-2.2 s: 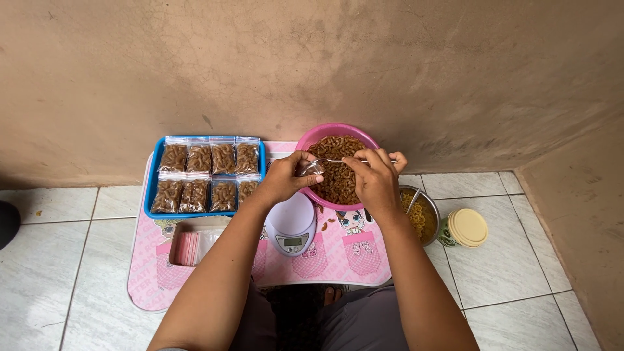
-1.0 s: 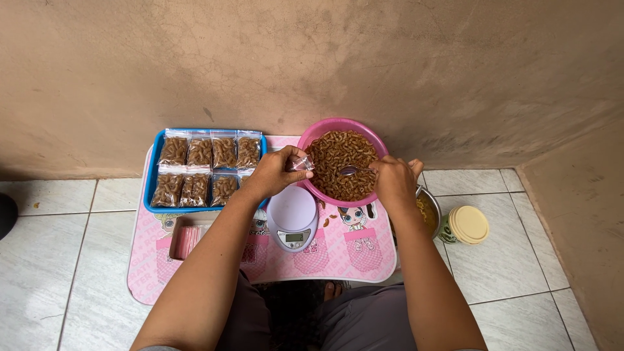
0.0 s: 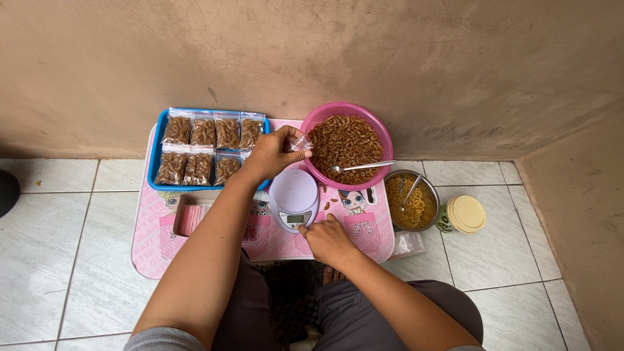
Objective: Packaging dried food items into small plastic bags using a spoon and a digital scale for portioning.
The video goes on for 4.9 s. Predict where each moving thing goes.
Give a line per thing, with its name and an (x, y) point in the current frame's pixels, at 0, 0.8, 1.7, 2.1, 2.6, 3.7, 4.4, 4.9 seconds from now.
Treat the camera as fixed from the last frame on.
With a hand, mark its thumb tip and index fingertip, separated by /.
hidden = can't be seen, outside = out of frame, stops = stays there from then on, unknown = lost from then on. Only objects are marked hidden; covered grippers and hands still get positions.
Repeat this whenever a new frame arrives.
metal spoon: (361, 167) (358, 168) (363, 160) (363, 160) (363, 160) (342, 157) (367, 151) (372, 146)
small clear zip bag: (299, 144) (285, 186) (293, 194) (293, 194) (304, 196) (312, 161) (308, 159) (301, 186)
left hand: (308, 156)/(299, 141) (300, 195)/(293, 180) (265, 155)/(257, 147) (289, 180)/(285, 167) (307, 209)/(301, 180) (318, 175)/(315, 155) (312, 174)/(308, 156) (302, 201)/(300, 185)
right hand: (316, 240)/(301, 230) (367, 175)/(359, 162) (374, 162)/(370, 161) (375, 164)/(369, 160) (376, 166)/(370, 161) (351, 159)/(350, 158) (378, 158)/(374, 154) (383, 153)/(381, 151)

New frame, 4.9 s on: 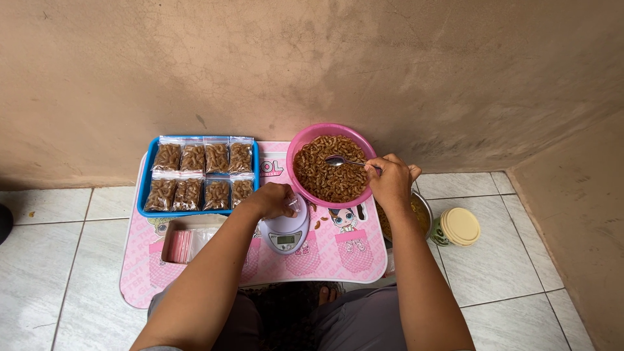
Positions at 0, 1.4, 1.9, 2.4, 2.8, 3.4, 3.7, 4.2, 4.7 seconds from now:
metal spoon: (358, 163) (359, 179) (351, 181) (327, 190) (326, 187) (354, 171) (357, 166) (360, 168) (352, 182)
small clear zip bag: (292, 204) (279, 208) (294, 212) (287, 194) (292, 189) (288, 192) (291, 202) (280, 207) (280, 207)
left hand: (294, 219)/(291, 203) (268, 194)/(265, 182) (298, 220)/(290, 197) (291, 210)/(286, 189) (294, 203)/(293, 180) (292, 208)/(287, 186) (296, 214)/(288, 193) (269, 188)/(264, 174) (259, 184)/(253, 171)
right hand: (370, 169)/(368, 167) (371, 181)/(365, 181) (364, 184)/(359, 184) (339, 191)/(335, 189) (336, 188)/(334, 188) (366, 176)/(360, 173) (369, 171)/(366, 168) (374, 174)/(370, 171) (372, 187)/(359, 186)

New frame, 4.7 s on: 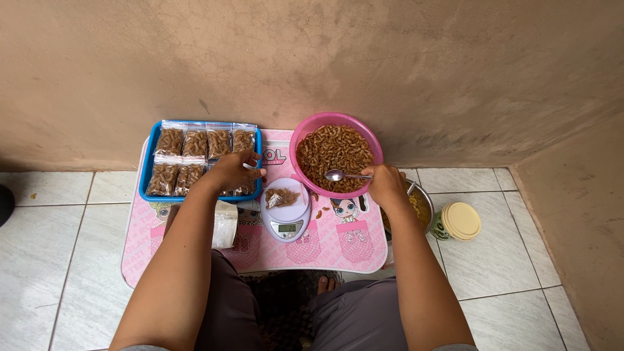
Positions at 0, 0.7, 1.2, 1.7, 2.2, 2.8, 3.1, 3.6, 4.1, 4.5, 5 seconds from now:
metal spoon: (356, 175) (342, 183) (340, 182) (341, 180) (340, 178) (360, 178) stops
small clear zip bag: (282, 198) (282, 198) (289, 200) (286, 202) (292, 179) (315, 149) (304, 143) (286, 149) (291, 152) stops
left hand: (263, 174)/(257, 161) (277, 186)/(276, 172) (293, 197)/(293, 189) (291, 201)/(293, 195) (292, 172)/(295, 168) (311, 137)/(313, 140) (300, 131)/(302, 132) (290, 141)/(289, 138) (290, 141)/(288, 140) (294, 141)/(293, 141) (294, 143)/(295, 141)
right hand: (375, 181)/(362, 180) (354, 191)/(347, 187) (355, 187)/(345, 186) (358, 183)/(352, 186) (350, 179)/(342, 170) (303, 167)/(309, 164) (293, 153)/(294, 146) (296, 145)/(296, 139) stops

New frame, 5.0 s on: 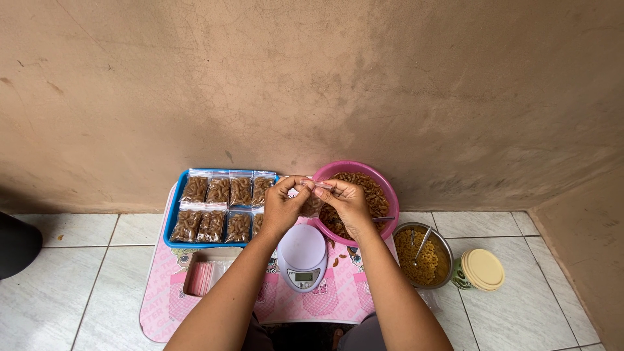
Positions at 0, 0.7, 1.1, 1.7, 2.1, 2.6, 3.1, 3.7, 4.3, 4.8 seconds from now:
small clear zip bag: (311, 200) (318, 198) (316, 198) (276, 202) (257, 196) (201, 189) (193, 178) (192, 180) stops
left hand: (311, 188)/(312, 186) (311, 183)/(314, 186) (306, 180)/(314, 185) (269, 182)/(274, 183) (254, 206)/(252, 197) (215, 194)/(210, 186) (210, 185)/(207, 179) (204, 188)/(201, 181) (211, 190)/(208, 181) (213, 190)/(210, 180)
right hand: (315, 191)/(315, 183) (323, 182)/(321, 180) (328, 181)/(321, 178) (280, 202)/(280, 193) (258, 201)/(262, 189) (236, 225)/(249, 200) (227, 237)/(224, 224) (253, 244)/(256, 241) (253, 271)/(254, 265) (253, 254)/(257, 254)

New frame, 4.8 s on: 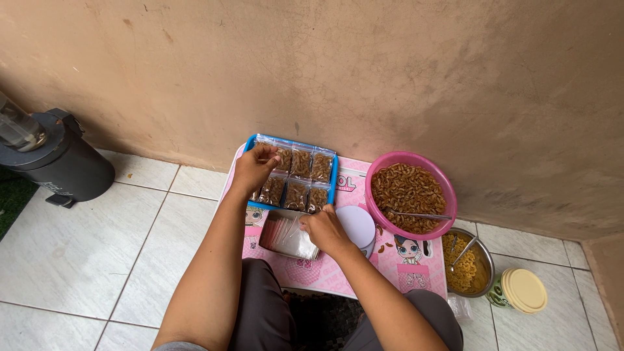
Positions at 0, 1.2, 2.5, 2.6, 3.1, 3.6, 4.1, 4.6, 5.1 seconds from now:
metal spoon: (416, 214) (416, 214) (416, 214) (416, 214) (416, 214) (399, 219) (415, 202) (397, 213) (400, 205)
small clear zip bag: (293, 232) (393, 190) (396, 179) (396, 178) (386, 191) (383, 186) (374, 183) (375, 192) (374, 200)
left hand: (278, 161)/(276, 151) (388, 189)/(386, 184) (395, 192)/(394, 192) (396, 194)/(400, 184) (391, 206)/(397, 183) (387, 201)/(385, 182) (383, 196)/(376, 178) (383, 206)/(375, 189) (378, 214)/(375, 194)
right hand: (303, 229)/(306, 230) (407, 195)/(399, 193) (401, 188)/(398, 178) (401, 191)/(400, 181) (390, 194)/(394, 189) (421, 226)/(417, 225) (434, 216)/(426, 207) (422, 216)/(414, 217) (426, 208)/(424, 209)

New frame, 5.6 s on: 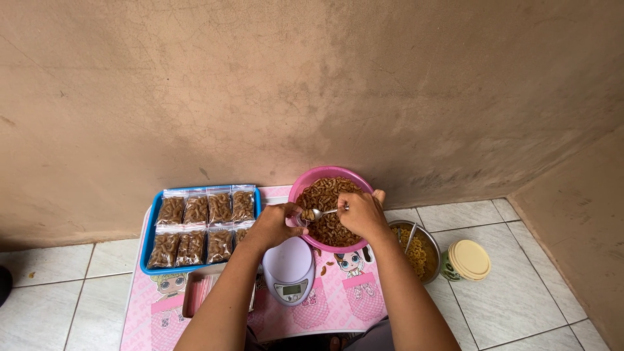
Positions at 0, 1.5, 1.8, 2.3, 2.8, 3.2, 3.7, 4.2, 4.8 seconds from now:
metal spoon: (332, 211) (339, 218) (338, 215) (332, 213) (331, 210) (339, 205) (340, 222) (343, 218) (337, 215)
right hand: (344, 211)/(344, 215) (349, 217)/(346, 220) (347, 214)/(345, 216) (343, 213)/(341, 217) (347, 210)/(345, 214) (351, 207)/(349, 210) (348, 220)/(345, 226) (356, 217)/(352, 219) (349, 213)/(349, 219)

